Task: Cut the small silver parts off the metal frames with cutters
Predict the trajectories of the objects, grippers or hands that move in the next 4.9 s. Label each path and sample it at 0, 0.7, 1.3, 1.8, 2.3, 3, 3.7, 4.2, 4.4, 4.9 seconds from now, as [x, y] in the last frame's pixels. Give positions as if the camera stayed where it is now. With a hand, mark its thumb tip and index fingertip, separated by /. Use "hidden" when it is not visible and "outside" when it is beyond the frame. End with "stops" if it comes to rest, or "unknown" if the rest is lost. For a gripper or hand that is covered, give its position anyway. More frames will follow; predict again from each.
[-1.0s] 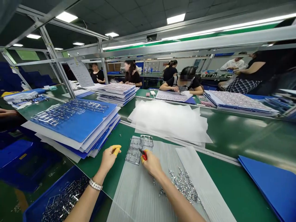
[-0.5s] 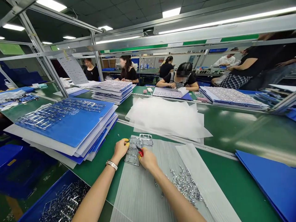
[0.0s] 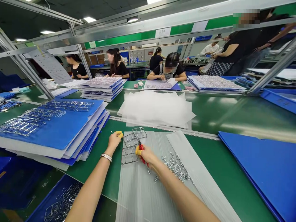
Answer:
red-handled cutters: [142, 152] [168, 165] [144, 197] [146, 183] [143, 181] [145, 180] [145, 180] [145, 179] [146, 178] [149, 171]
metal frame with silver parts: [129, 155] [150, 167] [136, 175] stops
left hand: [122, 133]/[121, 132] [120, 161]/[122, 153] [124, 160]/[137, 155] [126, 162]/[142, 160] [127, 163]/[141, 160] [127, 164]/[140, 159] [130, 164]/[141, 159] [129, 163]/[140, 158] [128, 162]/[141, 158] [129, 161]/[143, 159]
right hand: [137, 153]/[138, 151] [160, 166]/[161, 165] [146, 196]/[142, 187] [146, 183]/[146, 175] [145, 181]/[146, 175] [145, 182]/[146, 171] [145, 181]/[147, 172] [147, 180]/[147, 175] [148, 178]/[149, 173] [148, 171]/[152, 170]

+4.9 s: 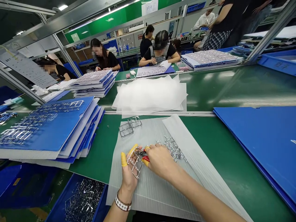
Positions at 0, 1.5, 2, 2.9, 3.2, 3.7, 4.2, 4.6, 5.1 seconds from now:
red-handled cutters: [145, 156] [142, 166] [141, 166] [144, 160] [146, 159] [150, 151] [133, 184] [139, 163] [139, 164]
metal frame with silver parts: [135, 162] [132, 160] [132, 159] [132, 160] [130, 160] [136, 155] [130, 157] [131, 159] [132, 161]
left hand: [124, 151]/[138, 147] [119, 150]/[132, 145] [118, 150]/[132, 145] [117, 151]/[132, 146] [117, 154]/[131, 145] [134, 171]/[127, 148] [116, 146]/[128, 141] [116, 150]/[132, 144] [120, 152]/[133, 145]
right hand: [144, 157]/[148, 155] [143, 168]/[145, 163] [143, 168]/[145, 165] [145, 161]/[148, 158] [146, 159]/[148, 158] [142, 155]/[144, 153] [136, 178]/[132, 178] [140, 163]/[142, 160] [140, 165]/[142, 162]

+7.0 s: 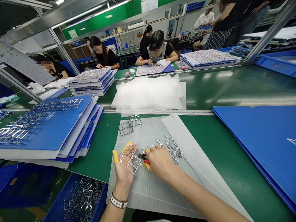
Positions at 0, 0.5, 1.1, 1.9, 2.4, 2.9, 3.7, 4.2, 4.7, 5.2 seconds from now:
red-handled cutters: [145, 158] [145, 159] [143, 159] [139, 166] [152, 157] [136, 151] [157, 150] [157, 149] [157, 170] [163, 163]
metal frame with silver parts: [131, 159] [132, 160] [132, 160] [130, 159] [86, 178] hidden hidden hidden hidden hidden
small silver part: hidden hidden hidden hidden hidden hidden hidden [139, 155] [142, 152] [153, 160]
left hand: [115, 149]/[131, 144] [116, 149]/[131, 144] [117, 150]/[131, 144] [115, 150]/[128, 144] [73, 178]/[81, 161] [71, 177]/[67, 173] [132, 161]/[136, 164] [139, 152]/[135, 151] [139, 155]/[141, 149] [150, 162]/[150, 158]
right hand: [145, 161]/[149, 157] [144, 161]/[148, 157] [145, 160]/[147, 157] [140, 168]/[143, 163] [154, 158]/[154, 157] [139, 153]/[138, 151] [151, 152]/[151, 150] [149, 151]/[150, 149] [167, 173]/[159, 171] [156, 160]/[157, 162]

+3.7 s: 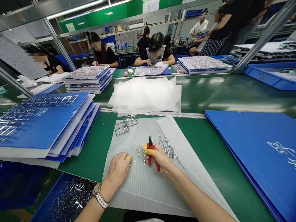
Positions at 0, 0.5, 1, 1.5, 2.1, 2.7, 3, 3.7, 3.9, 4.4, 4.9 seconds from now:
red-handled cutters: [151, 150] [152, 150] [150, 170] [156, 163] [158, 153] [153, 152] [152, 154] [152, 152] [153, 152] stops
small silver part: hidden [133, 154] [137, 152] [147, 160] [149, 152] [144, 151] [144, 154] [144, 152] [144, 151] [145, 150] [146, 149]
left hand: [126, 161]/[130, 164] [133, 152]/[130, 151] [134, 155]/[136, 149] [144, 162]/[145, 158] [146, 153]/[147, 152] [141, 152]/[141, 152] [141, 154]/[141, 153] [143, 152]/[142, 152] [143, 151]/[143, 151] [144, 150]/[145, 150] [146, 150]/[145, 150]
right hand: [146, 152]/[146, 150] [144, 151]/[145, 149] [160, 173]/[152, 171] [150, 160]/[151, 162] [151, 148]/[151, 150] [145, 152]/[147, 152] [145, 154]/[145, 155] [146, 153]/[146, 153] [146, 152]/[146, 151] stops

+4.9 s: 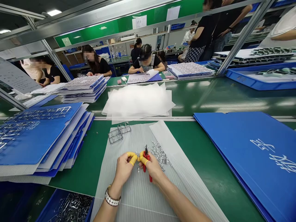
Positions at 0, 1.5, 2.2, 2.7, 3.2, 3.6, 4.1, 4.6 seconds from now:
red-handled cutters: [147, 157] [143, 165] [143, 166] [145, 165] [145, 165] [146, 162] [148, 161] [150, 164]
small silver part: [138, 156] [132, 164] [132, 165] [133, 163] [134, 164] [133, 163] [134, 162] [140, 162]
left hand: [138, 156]/[137, 157] [129, 166]/[129, 165] [129, 167]/[129, 167] [131, 163]/[129, 162] [132, 165]/[131, 164] [132, 163]/[130, 163] [133, 162]/[131, 160] [139, 163]/[140, 160]
right hand: [140, 158]/[140, 156] [147, 166]/[143, 163] [146, 167]/[144, 165] [146, 166]/[147, 165] [148, 167]/[146, 166] [149, 164]/[150, 165] [151, 163]/[153, 165] [153, 165]/[152, 164]

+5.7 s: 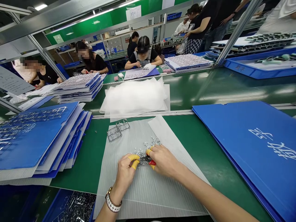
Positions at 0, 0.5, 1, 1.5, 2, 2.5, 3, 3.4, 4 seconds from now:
red-handled cutters: [149, 160] [149, 161] [152, 158] [137, 166] [129, 168] [132, 159] [135, 156] [139, 153] [137, 150]
small silver part: hidden hidden hidden [124, 169] [121, 167] [119, 162] [132, 159] [130, 155] [130, 154]
left hand: [138, 160]/[141, 158] [137, 161]/[140, 158] [140, 161]/[142, 159] [119, 168]/[122, 166] [121, 170]/[124, 170] [119, 161]/[118, 160] [133, 160]/[130, 158] [129, 155]/[126, 154] [129, 155]/[129, 153]
right hand: [153, 161]/[151, 159] [154, 162]/[152, 160] [156, 159]/[154, 158] [140, 168]/[138, 167] [131, 168]/[129, 167] [134, 162]/[131, 158] [136, 163]/[132, 152] [132, 158]/[132, 147] [132, 153]/[131, 143]

